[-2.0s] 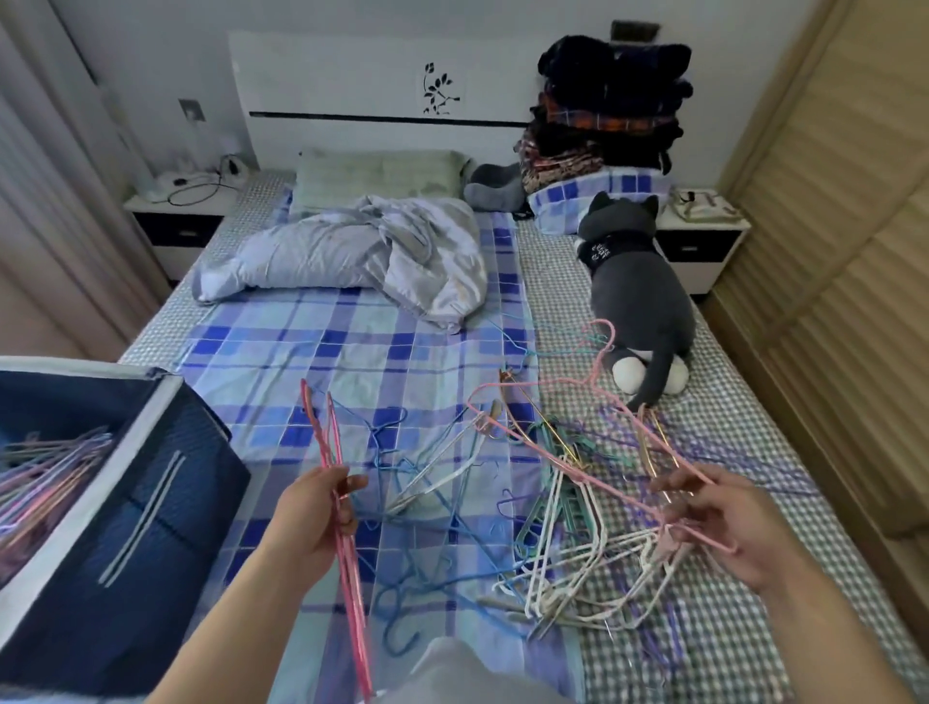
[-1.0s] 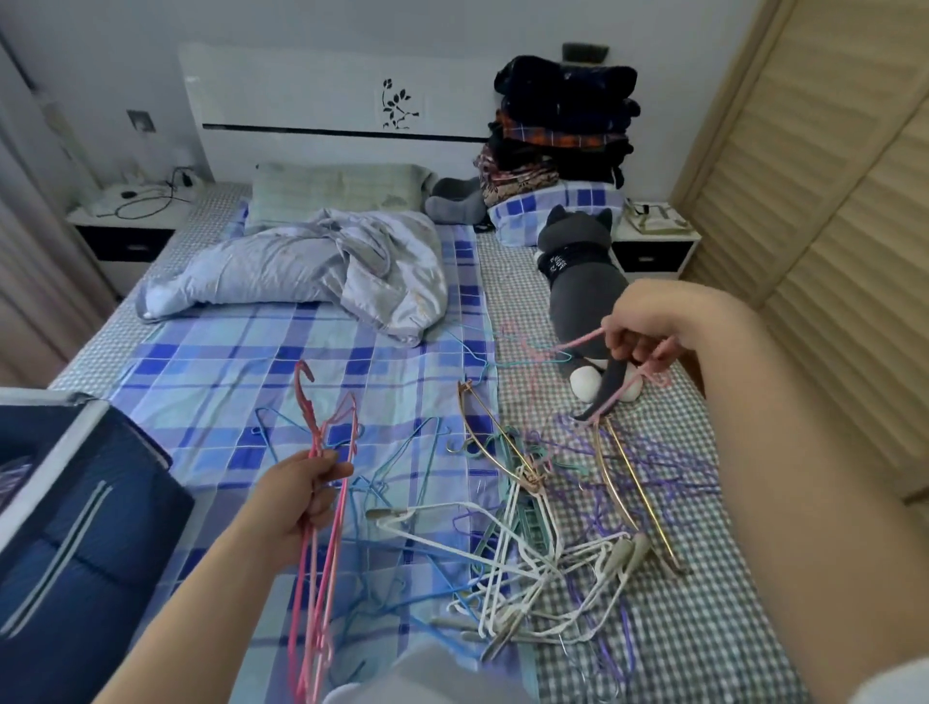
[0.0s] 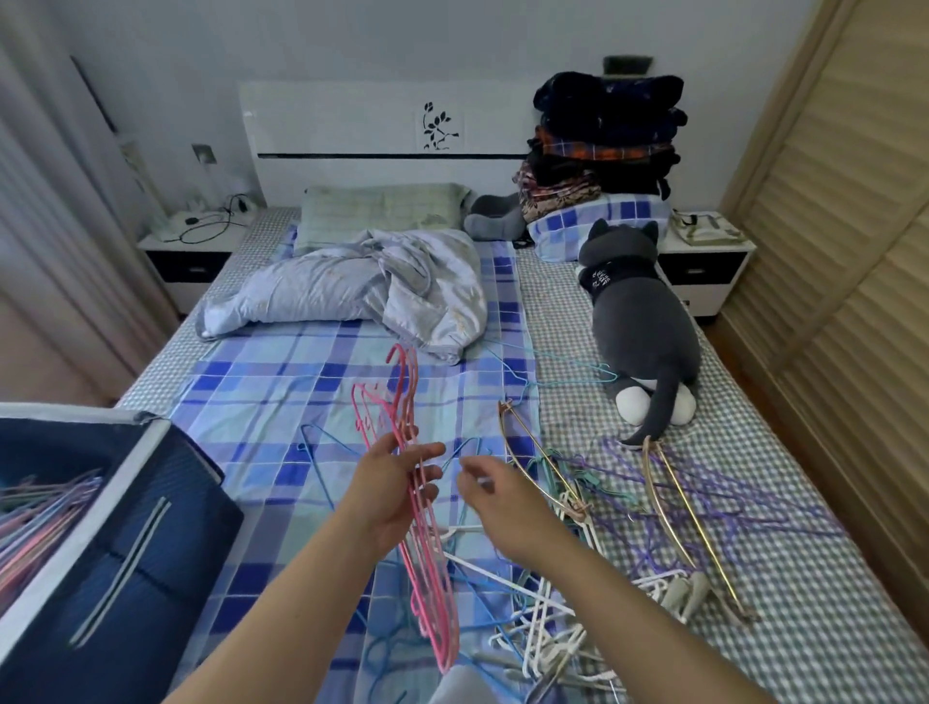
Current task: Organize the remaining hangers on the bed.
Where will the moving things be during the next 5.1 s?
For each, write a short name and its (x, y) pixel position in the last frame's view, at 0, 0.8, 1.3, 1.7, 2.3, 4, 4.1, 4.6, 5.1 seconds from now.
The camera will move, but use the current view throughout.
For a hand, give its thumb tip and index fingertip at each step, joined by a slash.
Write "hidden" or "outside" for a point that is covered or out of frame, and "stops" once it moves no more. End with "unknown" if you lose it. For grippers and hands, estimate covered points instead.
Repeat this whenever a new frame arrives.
bunch of pink and blue hangers: (414, 508) (432, 416) (420, 433) (400, 446) (325, 600) (208, 636) (196, 629) (194, 562) (170, 586)
turquoise wire hanger: (540, 370) (540, 370) (548, 343) (431, 405) (315, 573) (215, 628) (203, 622) (191, 550) hidden
blue wire hanger: (438, 592) (438, 592) (438, 592) (438, 592) (438, 592) (391, 525) (402, 488) (441, 486) (338, 601)
left hand: (427, 451)/(424, 434) (430, 393)/(437, 388) (417, 411)/(424, 405) (401, 419)/(407, 416) (285, 550)/(344, 563) (207, 590)/(228, 591) (208, 591)/(218, 581) (186, 480)/(237, 499) (181, 523)/(229, 510)
right hand: (458, 474)/(454, 460) (531, 405)/(533, 389) (553, 364)/(549, 358) (432, 395)/(428, 402) (327, 604)/(310, 556) (425, 538)/(413, 526) (425, 500)/(419, 491) (369, 504)/(356, 514) (275, 602)/(303, 620)

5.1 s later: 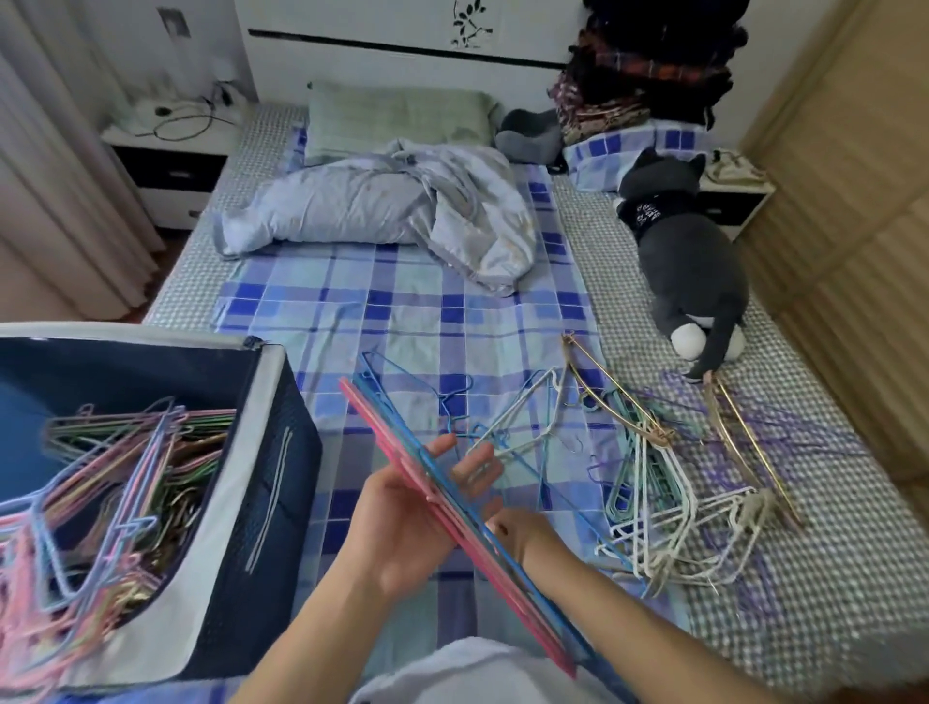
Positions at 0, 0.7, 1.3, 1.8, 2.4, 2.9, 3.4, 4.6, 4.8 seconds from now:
bunch of pink and blue hangers: (447, 515) (406, 559) (394, 587) (433, 521) (482, 516) (488, 519) (429, 559) (441, 494) (435, 504)
blue wire hanger: (479, 523) (420, 553) (410, 580) (445, 519) (492, 518) (500, 519) (445, 555) hidden hidden
light blue wire hanger: (517, 429) (517, 429) (528, 449) (611, 437) (484, 502) (465, 550) (433, 600) (479, 534) hidden
blue wire hanger: (539, 516) (539, 516) (539, 516) (539, 516) (539, 516) (539, 516) (542, 509) (488, 486) (478, 487)
left hand: (454, 454)/(472, 440) (416, 510)/(424, 498) (398, 554)/(411, 546) (441, 466)/(443, 475) (471, 447)/(507, 454) (498, 482)/(478, 489) (426, 515)/(433, 519) (456, 461)/(478, 431) (442, 475)/(472, 443)
right hand: (474, 526)/(483, 541) (620, 604)/(604, 602) (535, 519)/(543, 518) (687, 484)/(679, 507) (545, 579)/(536, 595) (589, 587)/(579, 596) (584, 521)/(579, 512) (498, 520)/(497, 521) (491, 515)/(485, 520)

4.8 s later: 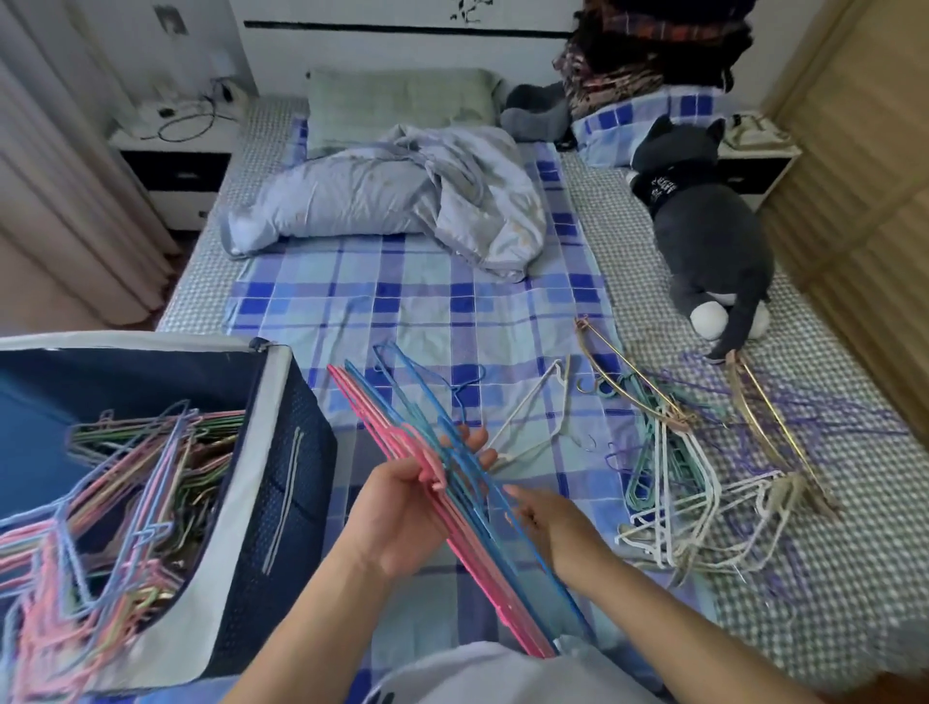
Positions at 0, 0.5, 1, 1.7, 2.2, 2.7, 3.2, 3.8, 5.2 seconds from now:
bunch of pink and blue hangers: (443, 505) (469, 496) (470, 484) (482, 486) (480, 474) (490, 484) (495, 485) (487, 479) (484, 456)
blue wire hanger: (486, 486) (516, 498) (557, 506) (557, 501) (540, 480) (553, 496) (559, 509) (552, 514) (543, 539)
left hand: (449, 476)/(479, 440) (481, 456)/(506, 442) (461, 430)/(485, 415) (463, 416)/(491, 416) (479, 409)/(522, 399) (494, 422)/(532, 420) (507, 435)/(547, 425) (508, 437)/(543, 431) (521, 406)/(540, 411)
right hand: (503, 512)/(497, 517) (519, 475)/(508, 430) (572, 412)/(556, 427) (536, 404)/(539, 432) (518, 429)/(510, 448) (553, 406)/(530, 428) (511, 389)/(510, 379) (527, 426)/(508, 402) (522, 415)/(510, 393)

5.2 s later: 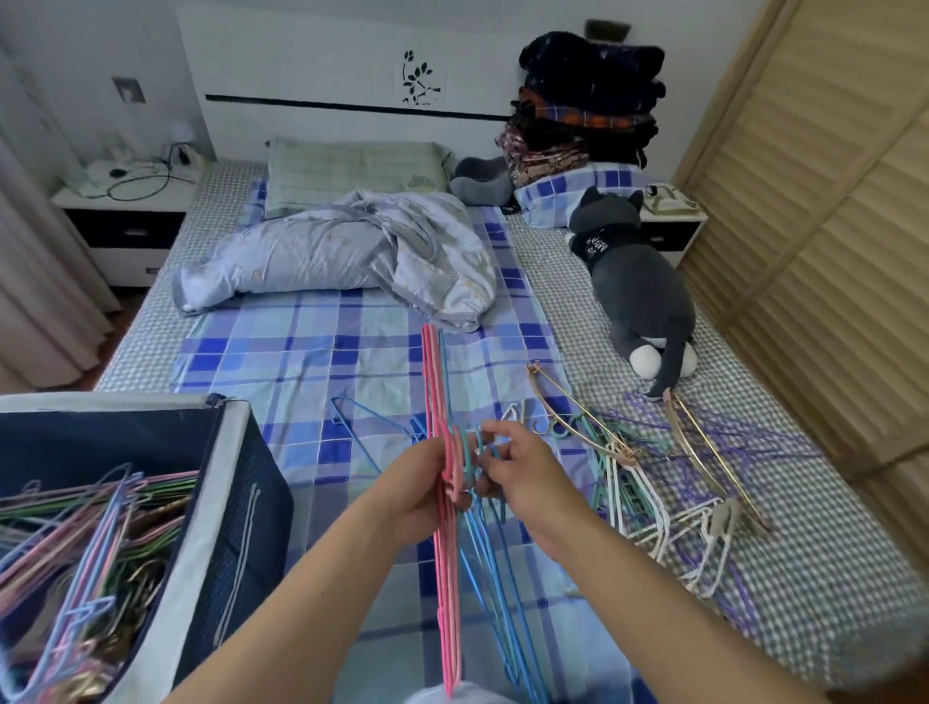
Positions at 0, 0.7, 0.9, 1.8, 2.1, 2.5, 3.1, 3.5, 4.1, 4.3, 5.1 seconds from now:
bunch of pink and blue hangers: (447, 496) (339, 372) (336, 391) (441, 503) (373, 486) (352, 498) (403, 487) (433, 504) (406, 564) (389, 602) (354, 584)
blue wire hanger: (493, 573) (534, 562) (575, 556) (543, 585) (539, 540) (627, 476) (488, 536) (449, 516) hidden hidden hidden
light blue wire hanger: hidden hidden hidden (471, 500) (388, 486) (364, 498) hidden hidden hidden hidden hidden
blue wire hanger: (505, 573) (548, 562) (589, 556) (565, 570) (582, 546) (641, 483) (500, 536) (457, 515) hidden hidden hidden
dark blue wire hanger: (377, 435) (377, 435) (377, 435) (377, 435) (377, 435) (377, 435) (377, 435) (377, 435) (377, 435) (377, 435) (360, 407)
left hand: (479, 446)/(497, 450) (358, 335)/(368, 325) (346, 328)/(355, 317) (451, 438)/(471, 442) (368, 417)/(373, 421) (370, 434)/(394, 442) (442, 435)/(460, 449) (445, 428)/(464, 451) (392, 487)/(426, 511) (392, 530)/(399, 545) (351, 522)/(367, 516)
right hand: (481, 455)/(469, 434) (552, 507)/(538, 478) (591, 482)/(579, 468) (443, 447)/(438, 489) (581, 449)/(553, 448) (597, 407)/(609, 422) (449, 412)/(503, 433) (435, 367)/(433, 375) (417, 631)/(422, 638) (426, 595)/(422, 604) (434, 505)/(421, 477)

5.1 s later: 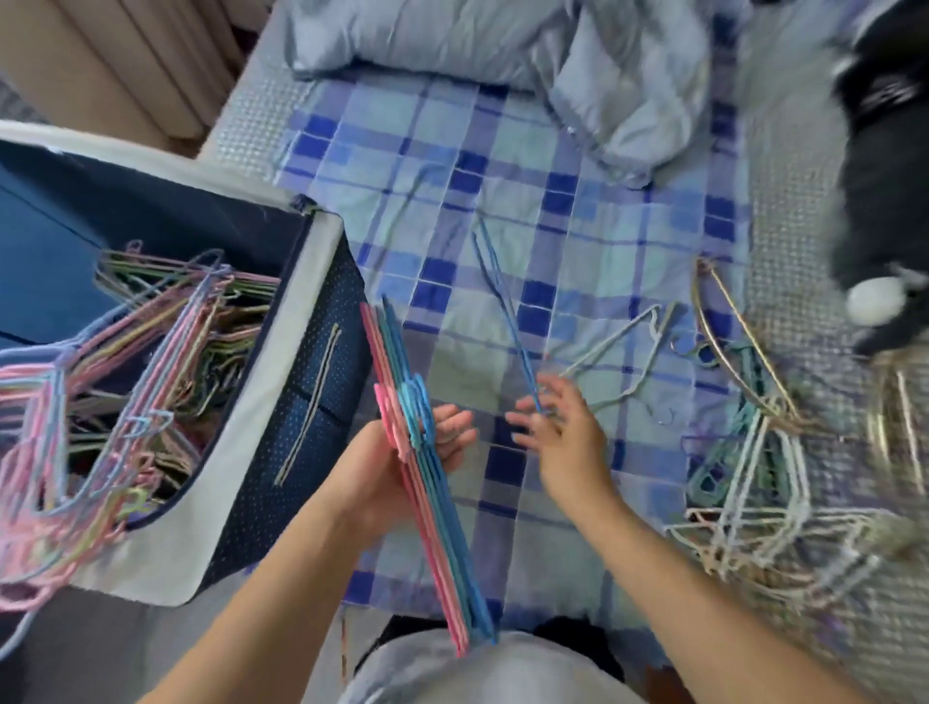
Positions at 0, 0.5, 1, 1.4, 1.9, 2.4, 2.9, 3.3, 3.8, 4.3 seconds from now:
bunch of pink and blue hangers: (424, 472) (581, 468) (182, 228) (210, 270) (221, 277) (332, 332) stops
dark blue wire hanger: (511, 319) (737, 567) hidden hidden hidden hidden hidden hidden hidden hidden
gold metal hanger: (740, 348) (740, 348) (740, 348) (740, 348) (740, 348) (740, 348) (740, 348) (740, 348) (746, 334) (728, 382)
left hand: (436, 416)/(457, 418) (593, 367)/(605, 365) (15, 254)/(106, 250) (136, 520)/(184, 492) (223, 421)/(254, 411) (619, 475)/(633, 501) (768, 571)/(781, 583) (776, 564)/(785, 575) (659, 553)/(672, 564) (769, 426)/(772, 418)
right hand: (538, 424)/(534, 389) (635, 554)/(606, 517) (336, 384)/(343, 398) (287, 383)/(289, 360) (268, 362)/(280, 327) (787, 584)/(777, 584) (874, 660)/(862, 660) (879, 556)/(864, 566) (795, 413)/(783, 401) (766, 463)/(747, 463)

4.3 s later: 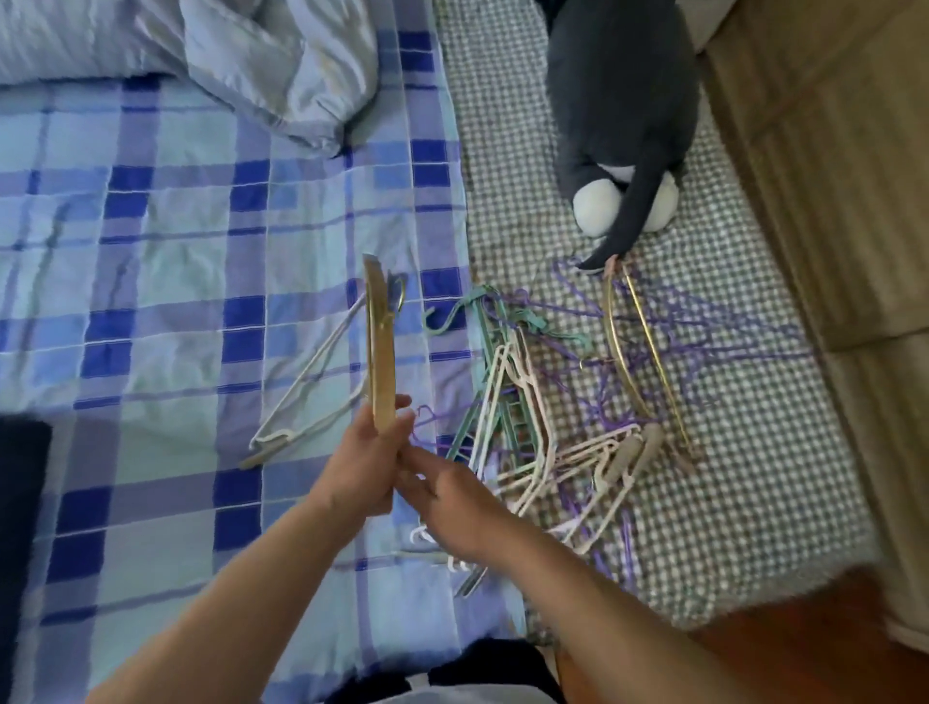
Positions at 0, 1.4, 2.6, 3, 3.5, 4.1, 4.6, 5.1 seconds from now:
gold metal hanger: (380, 370) (395, 461) (458, 476) (458, 444) (316, 484) outside (138, 658) (207, 302)
gold metal hanger: (646, 360) (857, 427) (782, 347) (669, 324) (665, 381) (351, 694) (209, 634) (240, 301)
left hand: (412, 413)/(415, 402) (441, 510)/(448, 505) (481, 519)/(487, 507) (483, 491)/(482, 470) (373, 542)/(358, 496) (326, 699)/(380, 665) (244, 582)/(255, 572) (231, 337)/(234, 327)
right hand: (393, 467)/(380, 471) (769, 405)/(769, 389) (691, 373)/(704, 358) (650, 320)/(647, 315) (640, 354)/(613, 327) (416, 477)/(371, 464) (366, 475)/(310, 421) (421, 407)/(425, 384)

